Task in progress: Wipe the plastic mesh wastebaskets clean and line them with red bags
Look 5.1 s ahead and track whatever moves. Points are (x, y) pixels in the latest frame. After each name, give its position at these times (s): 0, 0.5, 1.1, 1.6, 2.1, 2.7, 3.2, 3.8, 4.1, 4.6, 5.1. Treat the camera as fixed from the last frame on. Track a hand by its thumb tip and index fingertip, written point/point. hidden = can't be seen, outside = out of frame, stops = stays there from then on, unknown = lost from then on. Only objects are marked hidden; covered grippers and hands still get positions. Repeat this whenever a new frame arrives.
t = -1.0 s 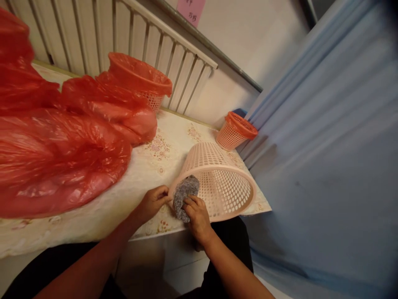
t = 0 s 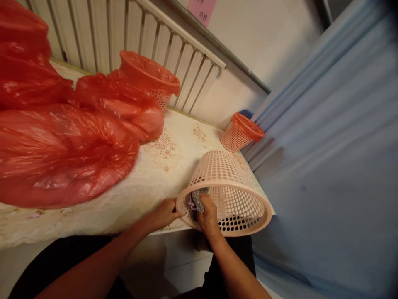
pale pink mesh wastebasket: (222, 193) (204, 167) (190, 154) (191, 155) (193, 155) (196, 158) (198, 159) (200, 161) (202, 163) (203, 162) (199, 165)
grey cleaning cloth: (198, 202) (196, 188) (185, 187) (186, 185) (188, 186) (190, 183) (183, 184) (180, 185) (196, 187) (176, 182) (213, 205)
left hand: (183, 211)/(184, 209) (175, 196)/(173, 199) (177, 196)/(175, 198) unknown
right hand: (199, 205)/(192, 199) (199, 203)/(189, 196) (185, 195)/(179, 192) (187, 188)/(181, 185) (193, 188)/(187, 184) (196, 193)/(188, 188) (190, 197)/(181, 193) (188, 194)/(179, 190) (208, 189)/(202, 182) (179, 179)/(174, 173) (220, 202)/(213, 195)

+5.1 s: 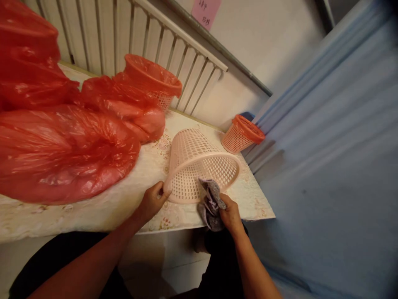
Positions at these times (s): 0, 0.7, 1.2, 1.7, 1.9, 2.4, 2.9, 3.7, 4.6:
pale pink mesh wastebasket: (199, 165) (178, 166) (183, 177) (198, 176) (208, 177) (198, 165) (188, 164) (189, 161) (213, 169)
grey cleaning cloth: (211, 205) (246, 204) (248, 230) (248, 230) (248, 230) (248, 230) (241, 205) (256, 187) (284, 196)
left hand: (170, 190)/(165, 193) (156, 193)/(158, 191) (155, 203)/(156, 198) (165, 204)/(166, 204) (168, 213)/(162, 217) (215, 197)/(198, 202) (206, 183)/(194, 192) (205, 183)/(194, 192) (202, 216)/(212, 207)
right hand: (219, 203)/(212, 196) (237, 197)/(238, 186) (220, 200)/(217, 193) (246, 181)/(242, 181) (252, 165)/(248, 169) (220, 177)/(218, 170) (224, 181)/(221, 172) (220, 175)/(221, 163) (237, 178)/(238, 164)

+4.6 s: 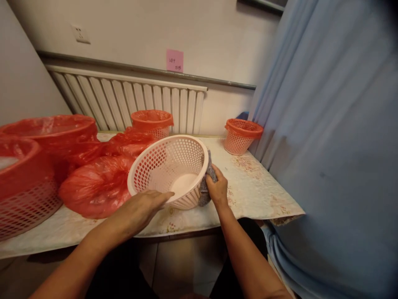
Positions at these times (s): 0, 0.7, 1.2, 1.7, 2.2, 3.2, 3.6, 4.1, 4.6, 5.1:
grey cleaning cloth: (207, 179) (206, 201) (197, 216) (198, 211) (204, 191) (195, 214) (196, 198) (202, 187) (197, 209) (192, 214)
left hand: (163, 205)/(176, 199) (188, 192)/(190, 193) (167, 191)/(173, 195) (182, 190)/(187, 193) (187, 190)/(191, 191) (162, 184)/(168, 186) (180, 185)/(184, 188) (178, 187)/(183, 186) (166, 187)/(173, 183) (164, 188)/(170, 191)
right hand: (209, 176)/(210, 164) (210, 189)/(213, 180) (201, 203)/(203, 195) (201, 199)/(203, 189) (207, 185)/(211, 175) (197, 203)/(198, 195) (200, 189)/(204, 179) (206, 181)/(211, 171) (201, 193)/(204, 186) (197, 200)/(199, 192)

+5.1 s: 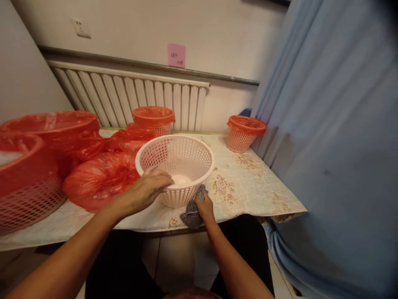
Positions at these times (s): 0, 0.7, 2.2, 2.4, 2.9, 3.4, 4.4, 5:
grey cleaning cloth: (193, 210) (196, 210) (199, 203) (213, 182) (206, 209) (208, 205) (208, 209) (208, 209)
empty red plastic bag: (86, 149) (86, 149) (86, 149) (86, 149) (86, 149) (86, 149) (86, 149) (76, 134)
left hand: (166, 184)/(172, 187) (160, 178)/(166, 180) (173, 186)/(177, 184) (173, 187)/(174, 187) (175, 190)/(173, 190) (169, 186)/(171, 190) (114, 168)/(112, 160) unknown
right hand: (198, 196)/(201, 189) (198, 195)/(200, 187) (204, 190)/(207, 181) (216, 175)/(222, 166) (212, 191)/(213, 185) (209, 198)/(211, 190) (196, 186)/(195, 186) (194, 186)/(194, 187)

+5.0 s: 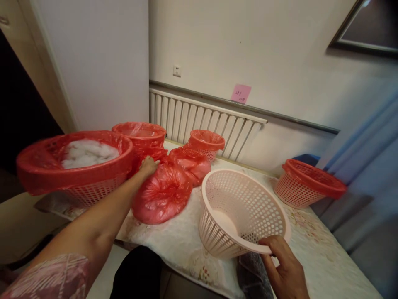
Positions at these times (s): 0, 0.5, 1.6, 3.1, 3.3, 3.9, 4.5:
pale pink mesh wastebasket: (239, 214) (239, 215) (232, 224) stops
empty red plastic bag: (158, 146) (161, 133) (271, 179) (257, 206) (258, 213) (256, 216) (250, 221)
right hand: (261, 248)/(259, 249) (261, 247)/(258, 247) (324, 230)/(326, 212) (262, 195)/(256, 184) (270, 198)/(266, 184) (287, 199)/(279, 184) (306, 201)/(292, 193)

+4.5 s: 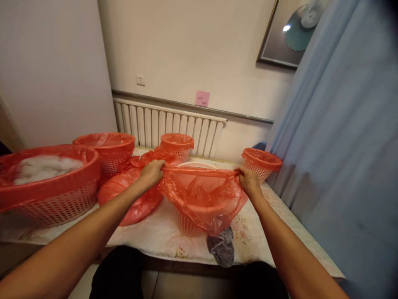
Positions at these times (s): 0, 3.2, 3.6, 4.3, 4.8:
empty red plastic bag: (202, 196) (197, 186) (196, 181) (200, 183) (199, 186)
right hand: (240, 174)/(233, 171) (221, 168)/(223, 171) (230, 170)/(232, 165) (230, 197)/(225, 197) (228, 208)/(226, 210)

